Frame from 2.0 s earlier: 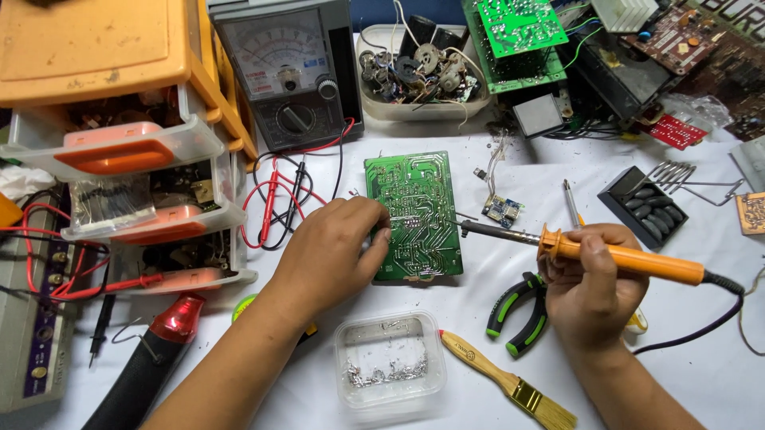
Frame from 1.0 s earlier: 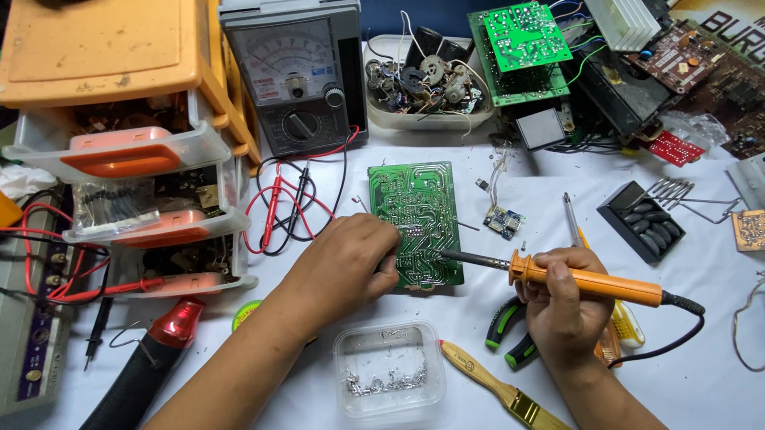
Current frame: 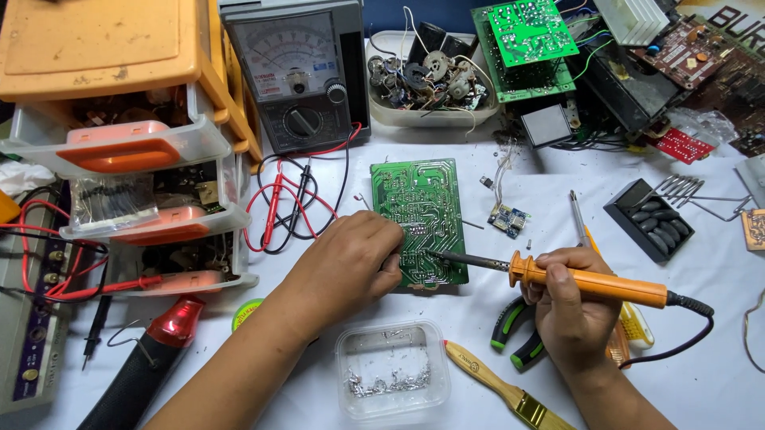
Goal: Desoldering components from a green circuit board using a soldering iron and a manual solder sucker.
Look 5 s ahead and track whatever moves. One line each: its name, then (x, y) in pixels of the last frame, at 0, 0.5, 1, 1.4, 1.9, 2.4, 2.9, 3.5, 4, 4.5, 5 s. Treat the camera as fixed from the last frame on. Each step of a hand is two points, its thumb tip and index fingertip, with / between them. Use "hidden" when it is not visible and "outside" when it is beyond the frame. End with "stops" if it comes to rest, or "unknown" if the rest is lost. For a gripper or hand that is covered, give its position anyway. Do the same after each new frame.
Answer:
orange-handled soldering iron: (543, 275) (540, 274) (539, 274) (540, 274) (553, 271) (562, 279) (547, 283) (544, 283) (544, 283) (543, 283) (553, 280)
right hand: (555, 265)/(545, 266) (553, 265)/(543, 265) (551, 265)/(541, 264) (552, 264)/(541, 264) (565, 262)/(554, 263) (573, 270)/(560, 273) (560, 276)/(550, 276) (556, 275)/(545, 276) (556, 275)/(545, 275) (555, 274)/(544, 276) (565, 271)/(553, 275)

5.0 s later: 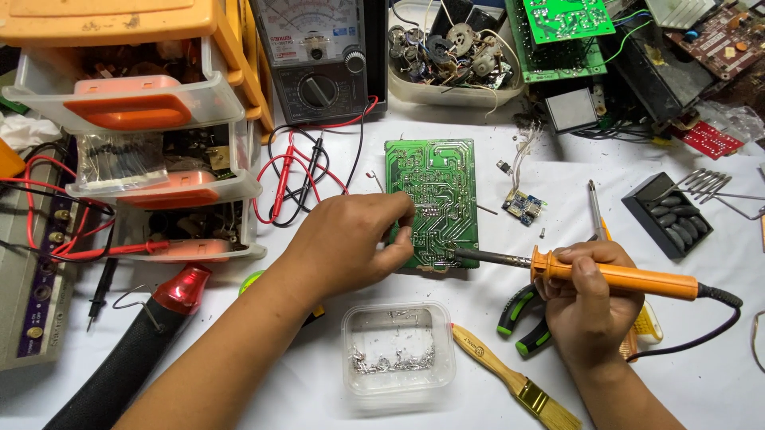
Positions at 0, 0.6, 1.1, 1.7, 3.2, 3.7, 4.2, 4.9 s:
left hand: (399, 235)/(396, 231) (395, 240)/(393, 238) (395, 245)/(391, 243) (391, 246)/(387, 243) (402, 255)/(397, 251) stops
right hand: (580, 261)/(567, 265) (596, 252)/(580, 257) (590, 251)/(576, 255) (572, 259)/(556, 263) (570, 257)/(557, 263) (569, 258)/(557, 262) (576, 263)/(561, 266) (567, 262)/(554, 264)

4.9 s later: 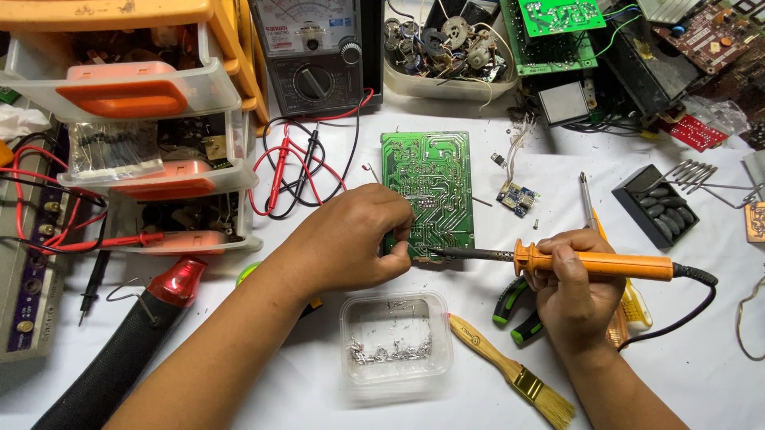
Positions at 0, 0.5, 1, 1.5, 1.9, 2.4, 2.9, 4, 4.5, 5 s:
orange-handled soldering iron: (549, 260) (549, 261) (548, 260) (559, 260) (568, 258) (548, 267) (577, 235) (551, 207) (538, 212) (535, 213)
right hand: (561, 251)/(548, 253) (559, 250)/(547, 252) (561, 251)/(549, 253) (572, 252)/(557, 254) (580, 248)/(568, 252) (562, 256)/(551, 259) (592, 222)/(583, 230) (561, 191)/(549, 201) (547, 198)/(535, 205) (544, 199)/(532, 207)

